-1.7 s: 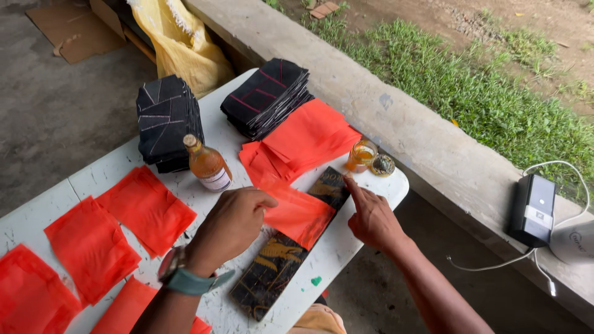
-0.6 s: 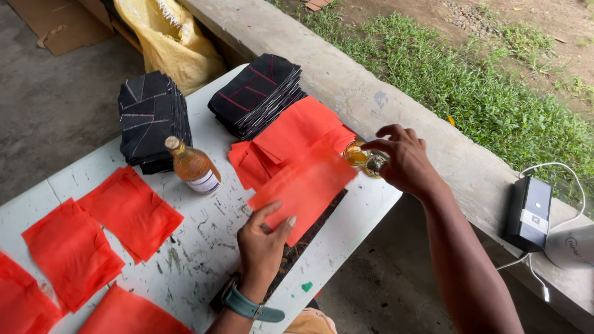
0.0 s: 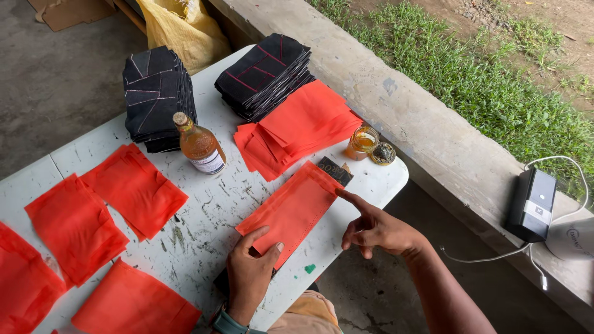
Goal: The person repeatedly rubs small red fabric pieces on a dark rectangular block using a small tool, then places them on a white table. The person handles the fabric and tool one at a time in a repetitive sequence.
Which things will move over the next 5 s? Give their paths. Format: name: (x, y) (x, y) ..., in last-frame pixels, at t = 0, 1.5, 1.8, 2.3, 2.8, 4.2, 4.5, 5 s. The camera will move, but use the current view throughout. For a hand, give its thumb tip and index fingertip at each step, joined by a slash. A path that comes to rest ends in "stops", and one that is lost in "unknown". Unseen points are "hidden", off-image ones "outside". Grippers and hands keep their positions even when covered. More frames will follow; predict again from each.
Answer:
left hand: (279, 244)/(266, 228) (264, 237)/(243, 213) (264, 231)/(245, 209) (261, 229)/(244, 207) (264, 222)/(244, 200) (277, 216)/(257, 177) (308, 191)/(294, 152) (302, 193)/(300, 162)
right hand: (355, 242)/(336, 191) (351, 183)/(348, 163) (376, 162)/(370, 151) (349, 242)/(332, 188) (314, 295)/(288, 234) (338, 245)/(315, 215) (357, 196)/(352, 155) (359, 200)/(356, 154)

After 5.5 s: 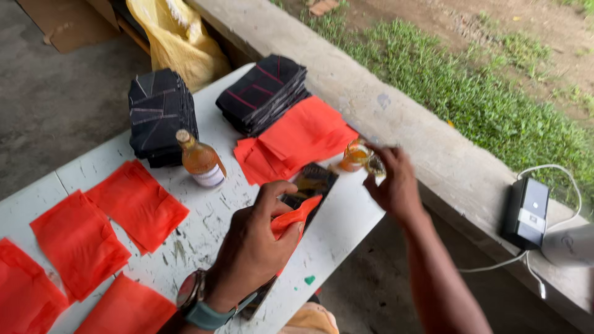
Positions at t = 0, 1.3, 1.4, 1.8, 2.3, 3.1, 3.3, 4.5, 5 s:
red fabric piece: (291, 221) (283, 207) (289, 199) (307, 228) (282, 206) (277, 206) (278, 208) (290, 216) (230, 256)
left hand: (298, 224)/(288, 189) (264, 188)/(243, 170) (287, 192)/(264, 166) (269, 201)/(252, 186) (249, 186)/(232, 175) (246, 185)/(229, 176) (248, 187)/(231, 176) (283, 211)/(257, 191) (219, 247)/(179, 210)
right hand: (365, 175)/(365, 144) (345, 218)/(333, 175) (347, 222)/(339, 174) (365, 221)/(383, 182) (301, 316)/(308, 250) (325, 279)/(309, 230) (328, 278)/(311, 230) (353, 219)/(341, 176) (355, 204)/(354, 167)

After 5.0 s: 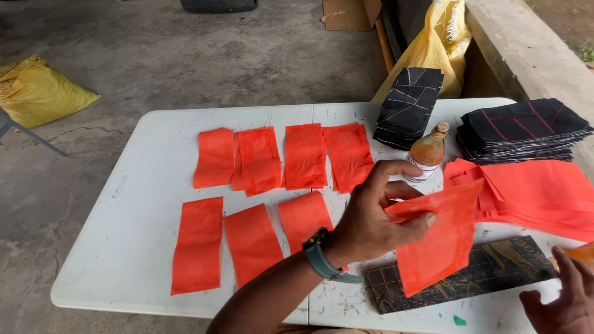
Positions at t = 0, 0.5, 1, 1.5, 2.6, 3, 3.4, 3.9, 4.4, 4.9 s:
red fabric piece: (436, 237) (375, 239) (321, 236) (317, 232) (320, 232) (311, 224) stops
red fabric piece: (538, 184) (538, 184) (538, 184) (538, 184) (538, 184) (538, 184) (538, 184) (564, 184) outside outside
left hand: (429, 223)/(417, 175) (359, 216)/(341, 172) (307, 200)/(296, 179) (306, 202)/(294, 174) (312, 234)/(315, 224) (288, 237)/(280, 217) (433, 268)/(433, 242) (523, 239)/(510, 196) (510, 281)/(479, 205) (530, 232)/outside
right hand: (529, 287)/(560, 249) (469, 224)/(431, 185) (373, 240)/(357, 227) (325, 267)/(335, 213) (324, 272)/(342, 230) (467, 201)/(524, 169) (500, 200)/(540, 170) (543, 192)/(586, 164) outside outside

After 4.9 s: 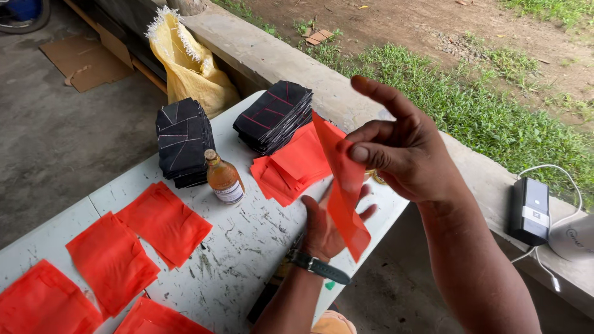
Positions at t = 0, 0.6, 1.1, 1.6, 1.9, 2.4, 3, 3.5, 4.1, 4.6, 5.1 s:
red fabric piece: (343, 186) (293, 242) (298, 240) (300, 244) (299, 246) (297, 242) (294, 241) (293, 240) (294, 240) (297, 238) (299, 243)
left hand: (307, 200)/(349, 165) (282, 262)/(277, 246) (290, 271)/(281, 244) (287, 275)/(278, 246) (289, 277)/(278, 245) (283, 271)/(273, 246) (281, 271)/(273, 242) (282, 268)/(273, 240) (283, 269)/(274, 238) (284, 275)/(278, 234) (280, 270)/(282, 241)
right hand: (361, 150)/(360, 86) (332, 210)/(337, 182) (334, 209)/(339, 180) (362, 181)/(361, 153) (369, 172)/(350, 164) (393, 200)/(374, 167) (347, 291)/(319, 236) (346, 259)/(336, 218) (339, 268)/(319, 250) (368, 175)/(351, 169) (390, 242)/(352, 185)

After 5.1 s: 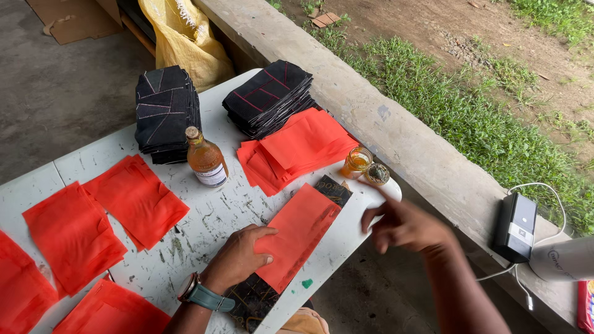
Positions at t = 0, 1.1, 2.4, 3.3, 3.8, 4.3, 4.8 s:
red fabric piece: (295, 236) (300, 228) (302, 236) (335, 251) (302, 218) (274, 210) (274, 211)
left hand: (271, 260)/(275, 230) (306, 208)/(293, 195) (318, 190)/(311, 188) (329, 248)/(323, 239) (273, 191)/(269, 185) (245, 186)/(241, 181) (247, 188)/(239, 182)
right hand: (391, 245)/(358, 181) (313, 327)/(281, 275) (355, 245)/(340, 217) (379, 193)/(377, 161) (381, 175)/(360, 162) (379, 256)/(350, 200) (331, 295)/(303, 241)

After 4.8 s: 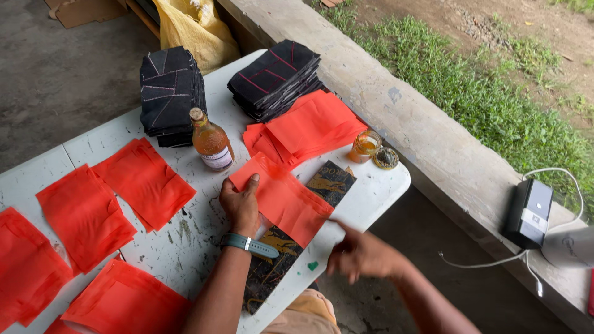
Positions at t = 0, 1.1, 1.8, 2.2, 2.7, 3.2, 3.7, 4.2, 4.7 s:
red fabric piece: (282, 199) (293, 206) (345, 162) (324, 172) (285, 219) (275, 231) (286, 227) stops
left hand: (255, 175)/(247, 170) (266, 186)/(254, 178) (353, 147)/(351, 120) (306, 204)/(293, 184) (270, 255)/(254, 238) (261, 277)/(241, 259) (254, 246)/(227, 217) (247, 250)/(225, 223) (263, 235)/(240, 202)
right hand: (337, 280)/(310, 228) (354, 212)/(349, 166) (386, 160)/(365, 148) (409, 171)/(386, 151) (366, 256)/(346, 202) (336, 274)/(314, 221) (293, 328)/(268, 273) (317, 277)/(300, 218) (315, 273)/(298, 227)

